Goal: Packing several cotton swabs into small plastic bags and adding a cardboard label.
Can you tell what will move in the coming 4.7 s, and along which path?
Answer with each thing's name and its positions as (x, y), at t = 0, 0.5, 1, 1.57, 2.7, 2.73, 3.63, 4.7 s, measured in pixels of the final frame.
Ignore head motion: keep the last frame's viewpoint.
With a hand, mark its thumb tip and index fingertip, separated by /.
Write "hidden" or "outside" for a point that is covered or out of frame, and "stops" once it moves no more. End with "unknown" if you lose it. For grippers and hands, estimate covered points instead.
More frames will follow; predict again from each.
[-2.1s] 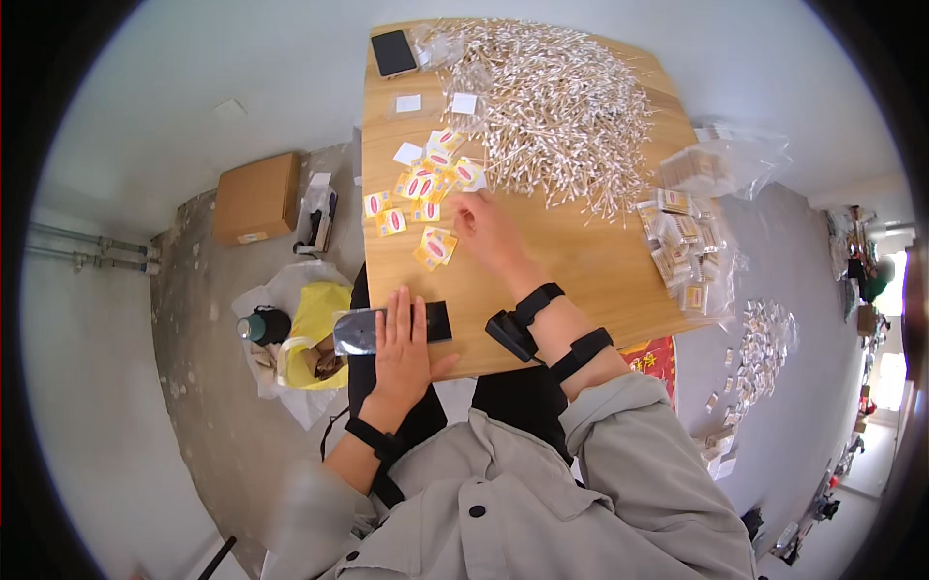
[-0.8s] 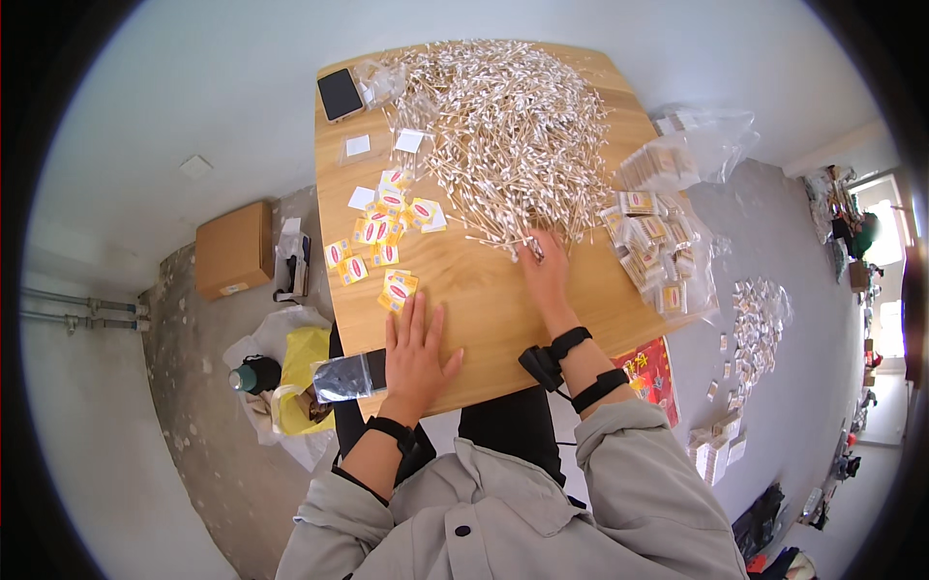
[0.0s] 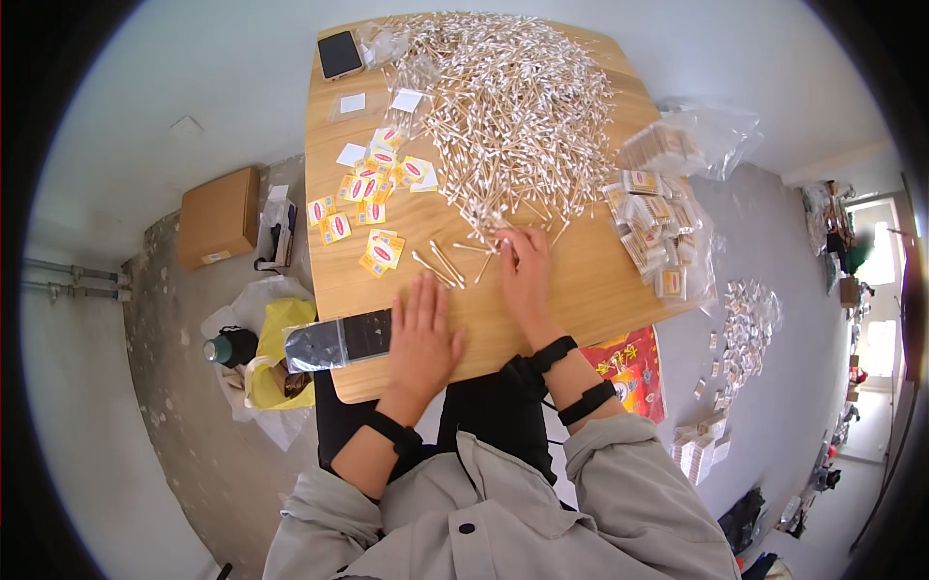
bunch of cotton swabs: (453, 261) (459, 265) (471, 285) stops
left hand: (460, 333)/(439, 284) (460, 295)/(448, 248) (475, 325)/(462, 282) (474, 327)/(461, 280) (469, 323)/(454, 274) (470, 323)/(455, 274) (471, 326)/(440, 272) (486, 328)/(457, 277)
right hand: (502, 249)/(498, 240) (492, 240)/(510, 211) (490, 251)/(489, 241) (494, 256)/(501, 232) (472, 283)/(473, 264) (473, 285)/(473, 266) (520, 269)/(517, 245) (497, 263)/(494, 253)

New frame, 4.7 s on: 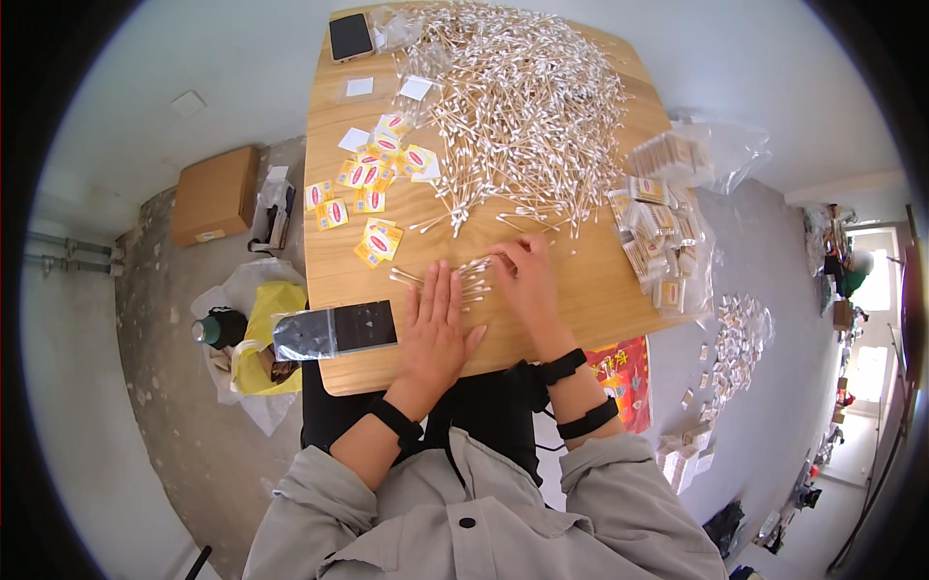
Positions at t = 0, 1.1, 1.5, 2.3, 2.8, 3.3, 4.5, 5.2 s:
bunch of cotton swabs: (462, 283) (458, 296) (445, 298) (443, 299) (447, 294) (462, 289) (455, 298) (451, 291)
left hand: (480, 326)/(454, 272) (474, 347)/(449, 290) (440, 326)/(430, 280) (380, 290)/(375, 289) (443, 276)/(445, 266) (458, 309)/(459, 266) (470, 348)/(437, 276) (474, 330)/(432, 265)
right hand: (496, 260)/(494, 250) (485, 274)/(479, 256) (467, 272)/(473, 241) (466, 270)/(474, 237) (463, 269)/(475, 236) (490, 266)/(493, 241) (504, 268)/(493, 244) (473, 287)/(477, 269)

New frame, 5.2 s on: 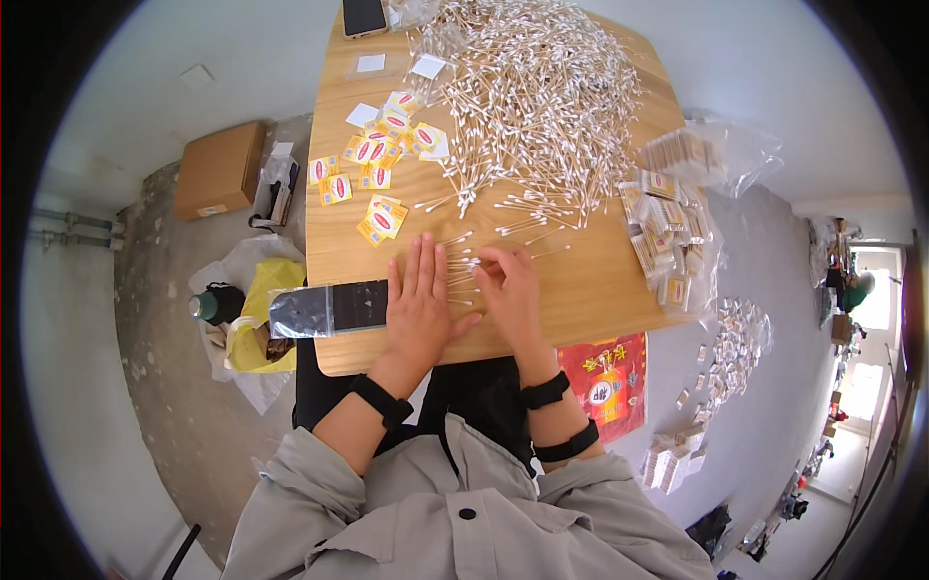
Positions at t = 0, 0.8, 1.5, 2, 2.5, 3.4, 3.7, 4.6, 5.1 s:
right hand: (478, 271)/(483, 253) (479, 251)/(486, 252) (495, 242)/(492, 241) (484, 260)/(489, 246) (479, 272)/(484, 266) (511, 249)/(505, 229) (487, 250)/(477, 225) (512, 253)/(491, 230) (464, 256)/(469, 242)

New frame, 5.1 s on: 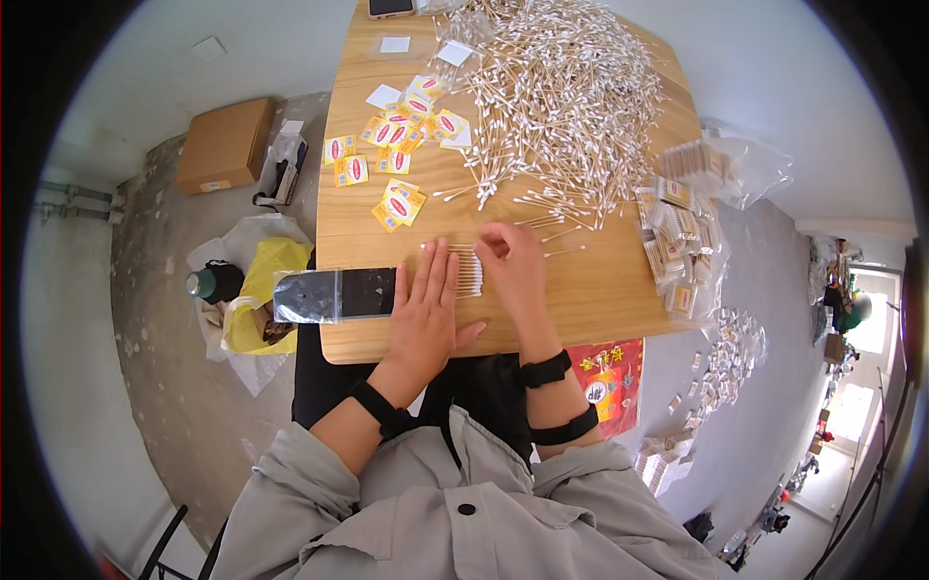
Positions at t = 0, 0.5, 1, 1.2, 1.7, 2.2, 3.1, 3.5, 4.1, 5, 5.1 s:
bunch of cotton swabs: (459, 273) (460, 272) (463, 274) (460, 276) (419, 287) (410, 286) (401, 285) (394, 288) (386, 284) (367, 288) (362, 288)
single cotton swab: (451, 245) (472, 221) (491, 214) (487, 214) (487, 214) (487, 214) (487, 214) (487, 214) hidden hidden hidden
left hand: (481, 325)/(451, 253) (481, 325)/(452, 253) (483, 324)/(454, 253) (478, 327)/(452, 255) (435, 335)/(405, 265) (404, 312)/(408, 263) (426, 342)/(390, 270) (419, 344)/(385, 270) (349, 302)/(332, 283) (343, 294)/(335, 300) (342, 294)/(335, 299)
right hand: (478, 248)/(484, 234) (482, 242)/(491, 225) (502, 236)/(513, 214) (503, 248)/(497, 228) (440, 260)/(452, 233) (436, 255)/(438, 217) (423, 256)/(425, 231) (420, 255)/(417, 217) (416, 243)/(414, 211) (396, 251)/(393, 215) (390, 251)/(388, 215)

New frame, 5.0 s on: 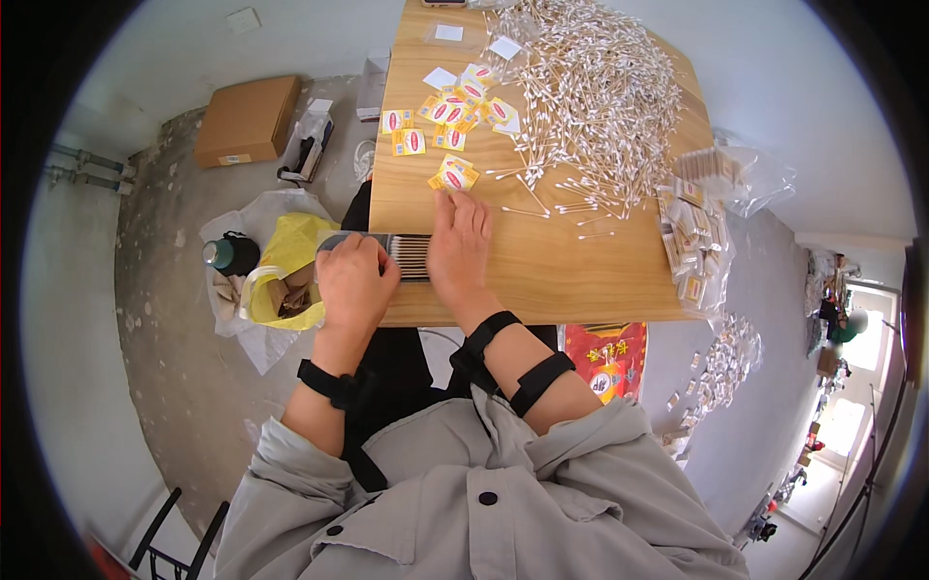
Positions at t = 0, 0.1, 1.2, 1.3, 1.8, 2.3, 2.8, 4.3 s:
bunch of cotton swabs: (411, 257) (406, 257) (387, 261) (390, 261) (402, 260) (404, 260) hidden hidden
single cotton swab: (524, 212) (524, 212) (524, 212) (524, 212) (523, 211) (428, 229) (409, 234) (416, 235)
left hand: (387, 261)/(379, 266) (386, 261)/(379, 265) (364, 271)/(353, 217) (390, 289)/(388, 236) (430, 313)/(397, 241) (429, 313)/(397, 242) unknown
right hand: (442, 223)/(442, 189) (436, 222)/(437, 188) (416, 228)/(418, 191) (413, 226)/(419, 191) (528, 222)/(537, 204) (443, 230)/(441, 227) (428, 235)/(422, 231) (445, 236)/(440, 234)

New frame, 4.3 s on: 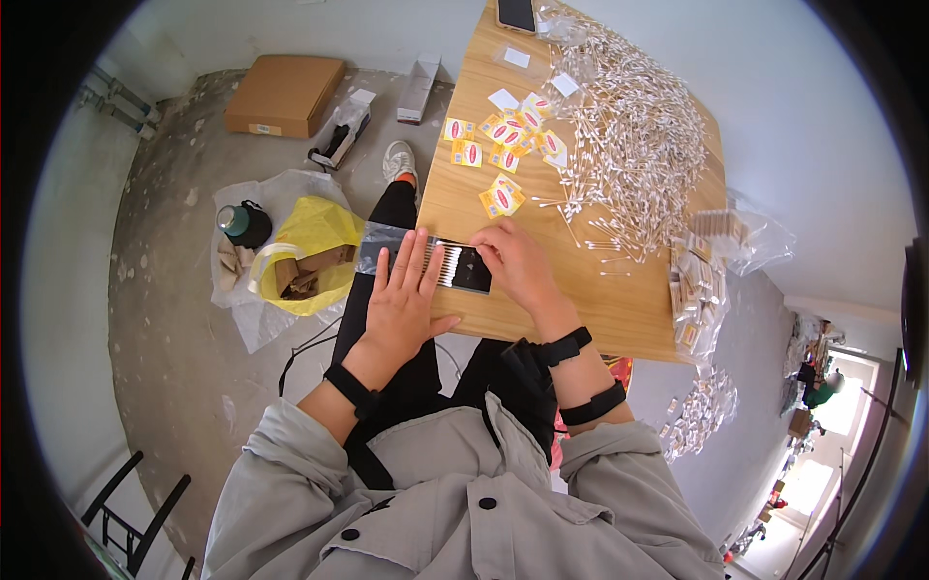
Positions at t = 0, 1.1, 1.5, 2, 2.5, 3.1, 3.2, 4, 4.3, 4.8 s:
single cotton swab: (457, 242) (460, 244) (458, 236) (476, 233) (458, 242) (448, 241) (446, 242) (455, 245) hidden hidden
right hand: (481, 249)/(477, 246) (482, 251)/(479, 249) (456, 239)/(457, 232) (484, 238)/(481, 235) (480, 249)/(476, 248) (465, 246)/(463, 245) (466, 253)/(465, 251) (482, 246)/(483, 230) (475, 243)/(485, 225) (453, 249)/(462, 220)

